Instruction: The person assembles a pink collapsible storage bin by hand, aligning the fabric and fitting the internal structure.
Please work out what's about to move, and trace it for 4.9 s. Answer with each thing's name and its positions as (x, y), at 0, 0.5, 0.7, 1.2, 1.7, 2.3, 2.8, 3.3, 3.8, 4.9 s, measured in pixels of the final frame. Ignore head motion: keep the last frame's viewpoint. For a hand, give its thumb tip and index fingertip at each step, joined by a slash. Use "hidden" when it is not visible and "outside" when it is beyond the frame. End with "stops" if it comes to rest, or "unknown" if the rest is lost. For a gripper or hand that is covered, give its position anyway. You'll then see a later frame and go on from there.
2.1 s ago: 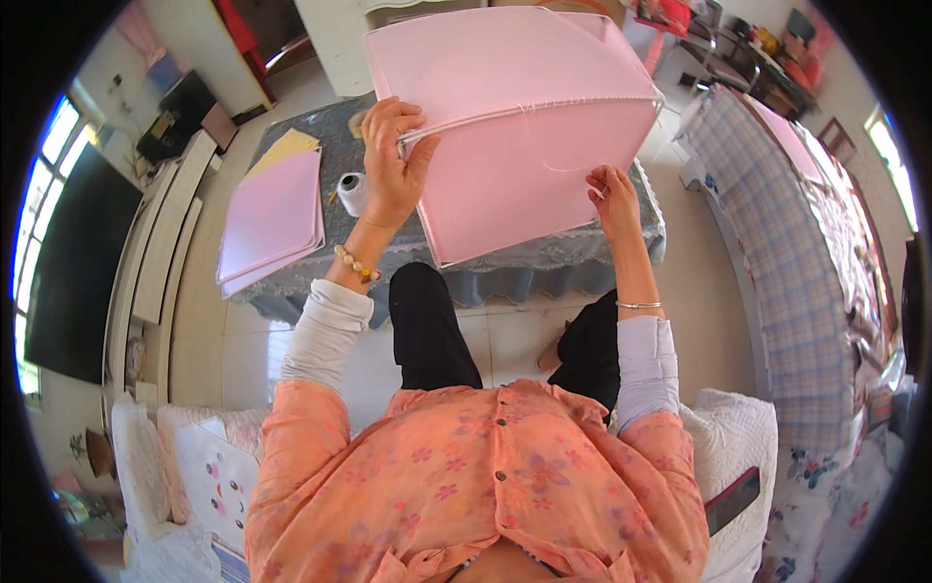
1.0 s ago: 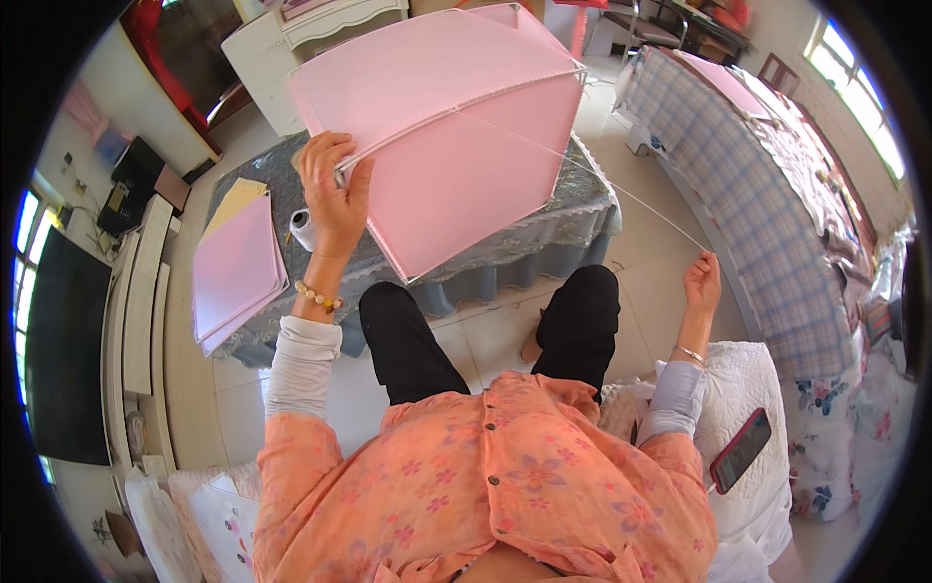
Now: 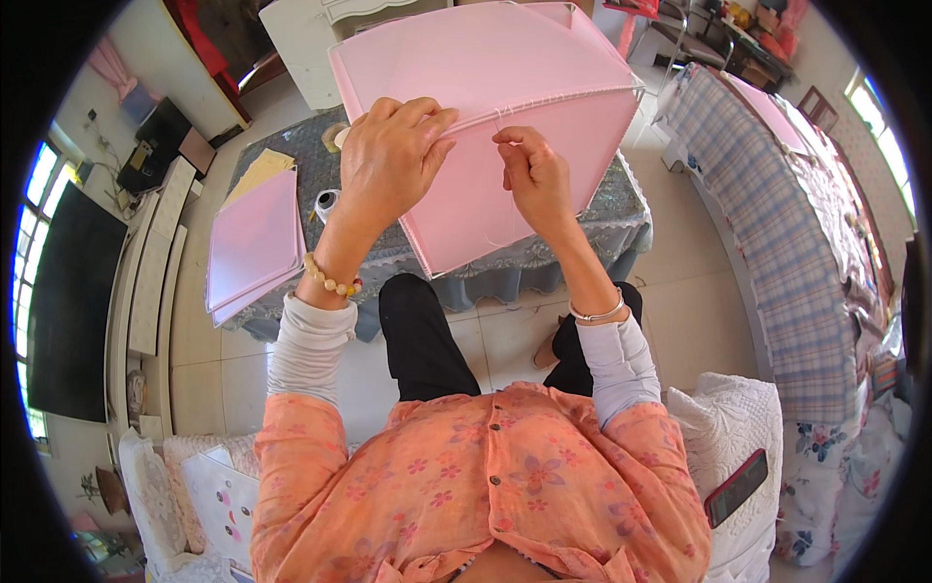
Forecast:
sewing needle with white thread: (498, 137) (518, 135) (528, 125) (520, 126) (509, 114) (487, 91) (299, 382) (202, 470) (498, 161) (496, 131)
right hand: (504, 147)/(496, 142) (523, 151)/(512, 142) (535, 142)/(527, 135) (537, 140)/(527, 129) (516, 125)/(515, 117) (506, 91)/(508, 85) (310, 411)/(302, 399) (232, 513)/(231, 502) (508, 174)/(498, 168) (503, 141)/(497, 138)

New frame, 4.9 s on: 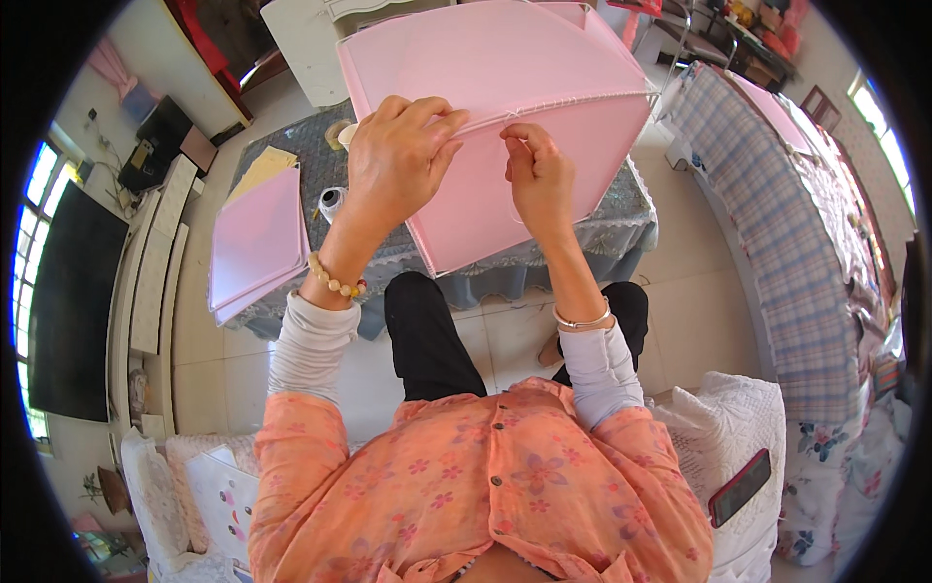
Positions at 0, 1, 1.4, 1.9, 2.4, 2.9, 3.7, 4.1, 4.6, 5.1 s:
sewing needle with white thread: (504, 130) (550, 89) (486, 93) (512, 43) hidden (527, 158) (510, 139) (511, 120) (493, 103) (485, 103)
left hand: (452, 143)/(464, 117) (451, 142)/(463, 119) (453, 142)/(462, 120) (453, 137)/(463, 116) (473, 142)/(479, 122) (469, 140)/(476, 118) (468, 143)/(478, 120) (467, 141)/(477, 116) (464, 145)/(474, 120) (465, 151)/(476, 126)
right hand: (512, 139)/(505, 137) (556, 97)/(553, 94) (500, 98)/(510, 97) (517, 22)/(523, 43) (901, 228)/(901, 226) (531, 169)/(526, 166) (521, 149)/(511, 143) (513, 133)/(509, 133) (516, 126)/(516, 123) (500, 110)/(509, 113)

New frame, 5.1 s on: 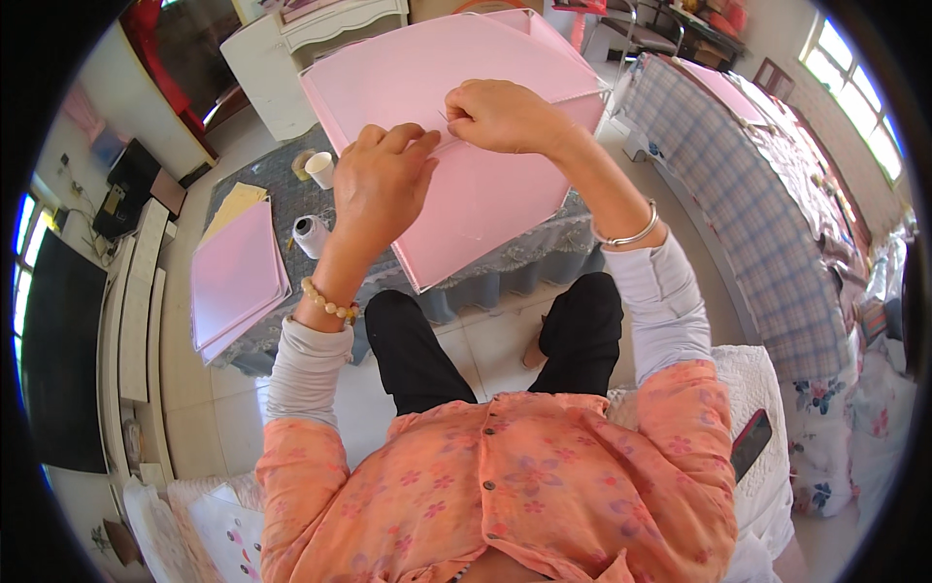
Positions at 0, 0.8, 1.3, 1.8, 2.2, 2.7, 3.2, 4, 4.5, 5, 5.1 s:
sewing needle with white thread: (444, 117) (866, 172) (491, 162) (474, 151) (471, 144) (475, 131) (453, 118) (524, 95) (496, 93) (828, 149) (698, 144)
right hand: (458, 121)/(467, 124) (860, 140)/(854, 121) (503, 179)/(493, 174) (489, 171)/(475, 160) (487, 159)/(474, 149) (476, 142)/(474, 145) (463, 118)/(477, 118) (515, 80)/(517, 80) (494, 80)/(491, 95) (825, 143)/(817, 131) (714, 142)/(703, 134)

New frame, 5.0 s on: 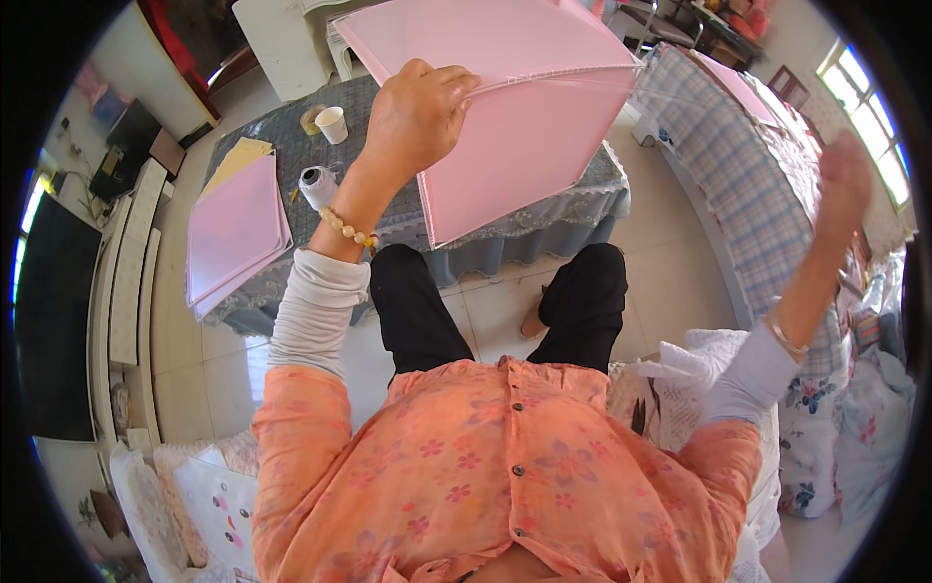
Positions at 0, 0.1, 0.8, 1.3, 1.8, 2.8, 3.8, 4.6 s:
sewing needle with white thread: (836, 143) (714, 122) (491, 109) (497, 110) (494, 109) hidden hidden hidden
left hand: (464, 104)/(476, 86) (458, 103)/(470, 85) (447, 111)/(457, 88) (446, 110)/(459, 90) (445, 112)/(456, 91) (436, 172)/(452, 156) (381, 483)/(357, 440) (377, 488)/(355, 441)
right hand: (833, 137)/(826, 125) (730, 122)/(719, 113) (503, 126)/(488, 114) (511, 129)/(497, 116) (509, 126)/(495, 114) (571, 190)/(577, 176) (570, 305)/(573, 301) (593, 391)/(599, 388)

